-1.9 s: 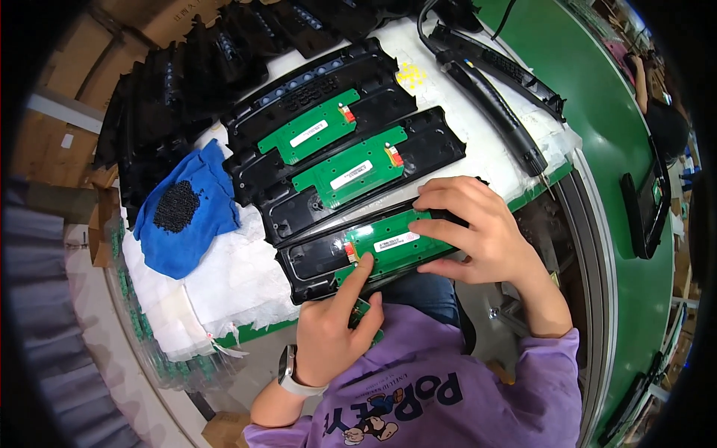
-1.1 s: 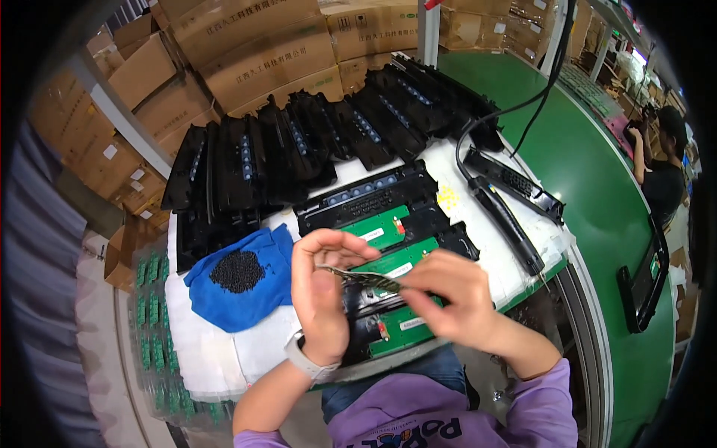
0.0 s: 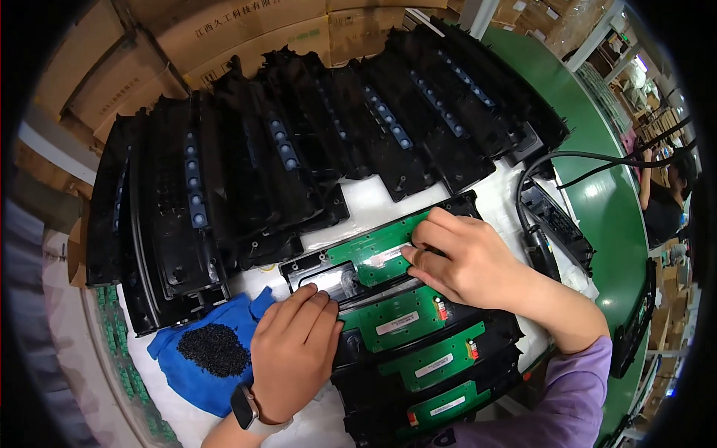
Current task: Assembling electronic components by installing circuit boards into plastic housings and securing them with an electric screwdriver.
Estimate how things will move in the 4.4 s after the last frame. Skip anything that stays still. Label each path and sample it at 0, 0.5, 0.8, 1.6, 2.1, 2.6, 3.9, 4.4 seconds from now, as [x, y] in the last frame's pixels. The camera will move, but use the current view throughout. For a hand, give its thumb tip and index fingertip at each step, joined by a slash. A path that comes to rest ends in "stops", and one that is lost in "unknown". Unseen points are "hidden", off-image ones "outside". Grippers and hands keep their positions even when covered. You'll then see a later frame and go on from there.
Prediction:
green circuit board: [383, 253] [389, 250] [393, 280] stops
black electric screwdriver: [542, 255] [542, 255] [542, 255] [542, 255] [542, 255] [542, 255] [629, 233] [609, 253]
left hand: [333, 325]/[334, 308] [294, 397]/[273, 373] outside [286, 437]/[280, 427] outside outside [276, 308]/[300, 299] [347, 344]/[359, 330]
right hand: [422, 272]/[420, 255] [421, 273]/[418, 254] [442, 319]/[439, 300] [466, 402]/[472, 393] [471, 393]/[473, 385] [511, 364]/[518, 352] [694, 225]/[635, 131] [683, 219]/[631, 161]

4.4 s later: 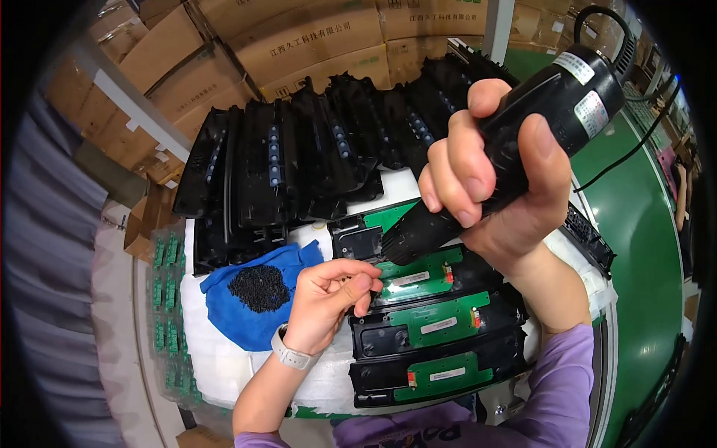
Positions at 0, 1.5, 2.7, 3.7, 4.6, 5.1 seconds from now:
black electric screwdriver: [504, 151] [442, 147] [404, 172] [467, 175] [409, 137] [488, 147]
left hand: [365, 276]/[377, 270] [366, 272]/[371, 267] [360, 269]/[364, 252] [353, 266]/[365, 256] [348, 257]/[352, 250] [359, 265]/[361, 250]
right hand: [553, 106]/[466, 86] [408, 134]/[402, 136] [355, 216]/[366, 191] [493, 104]/[442, 112] [366, 145]/[380, 155] [481, 111]/[437, 106]

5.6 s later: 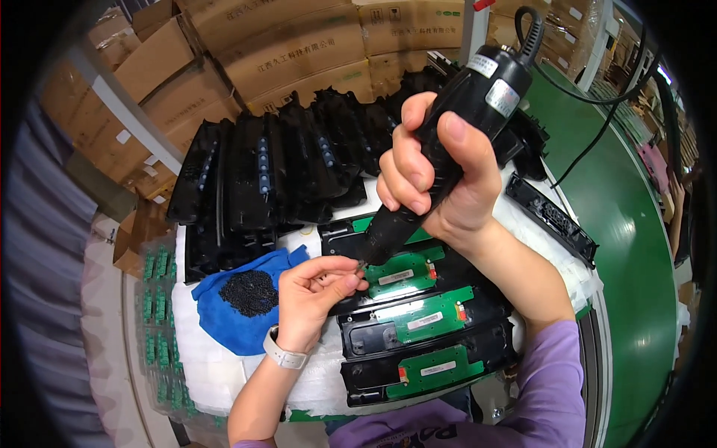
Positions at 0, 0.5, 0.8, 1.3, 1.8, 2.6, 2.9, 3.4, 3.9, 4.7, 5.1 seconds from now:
black electric screwdriver: [446, 155] [421, 152] [404, 129] [379, 133] [404, 130] [437, 155] [436, 121] [429, 121] [409, 130] [444, 155] [434, 149]
left hand: [355, 278]/[354, 262] [346, 265]/[342, 247] [316, 254]/[323, 242] [340, 256]/[352, 259] [343, 262]/[344, 253] [352, 271]/[358, 269] [336, 256]/[347, 249] [328, 256]/[334, 253] [336, 257]/[349, 266] [362, 283]/[359, 271] [360, 288]/[347, 256]
right hand: [457, 111]/[410, 116] [413, 102]/[396, 113] [370, 122]/[373, 127] [344, 139]/[356, 146] [371, 136]/[367, 137] [426, 118]/[394, 126] [407, 105]/[401, 114] [397, 114]/[402, 120] [374, 133]/[388, 142] [428, 127]/[392, 131] [417, 108]/[395, 120]

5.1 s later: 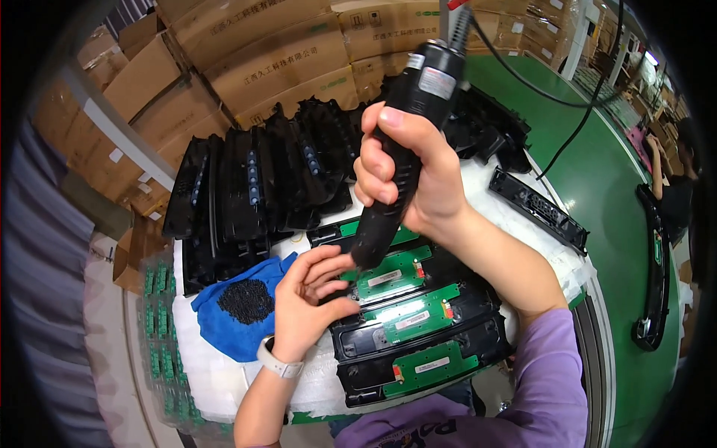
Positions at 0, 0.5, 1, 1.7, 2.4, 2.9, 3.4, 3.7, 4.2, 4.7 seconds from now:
black electric screwdriver: [408, 151] [409, 133] [395, 137] [448, 166] [433, 184] [433, 181] [434, 185] [419, 179] [399, 152] [384, 162]
left hand: [351, 289]/[337, 260] [252, 319]/[239, 311] [243, 286]/[253, 287] [337, 272]/[349, 271] [341, 283]/[350, 284] [336, 282]/[345, 276] [337, 282]/[344, 277] [344, 285]/[353, 282] [306, 273]/[315, 265] [313, 269]/[327, 276]
right hand: [389, 114]/[370, 127] [376, 130]/[381, 134] [361, 146]/[373, 152] [465, 134]/[404, 132] [441, 160]/[387, 158] [435, 145]/[393, 144] [444, 154]/[395, 150] [426, 130]/[383, 138] [364, 159]/[370, 162] [348, 187]/[365, 188]

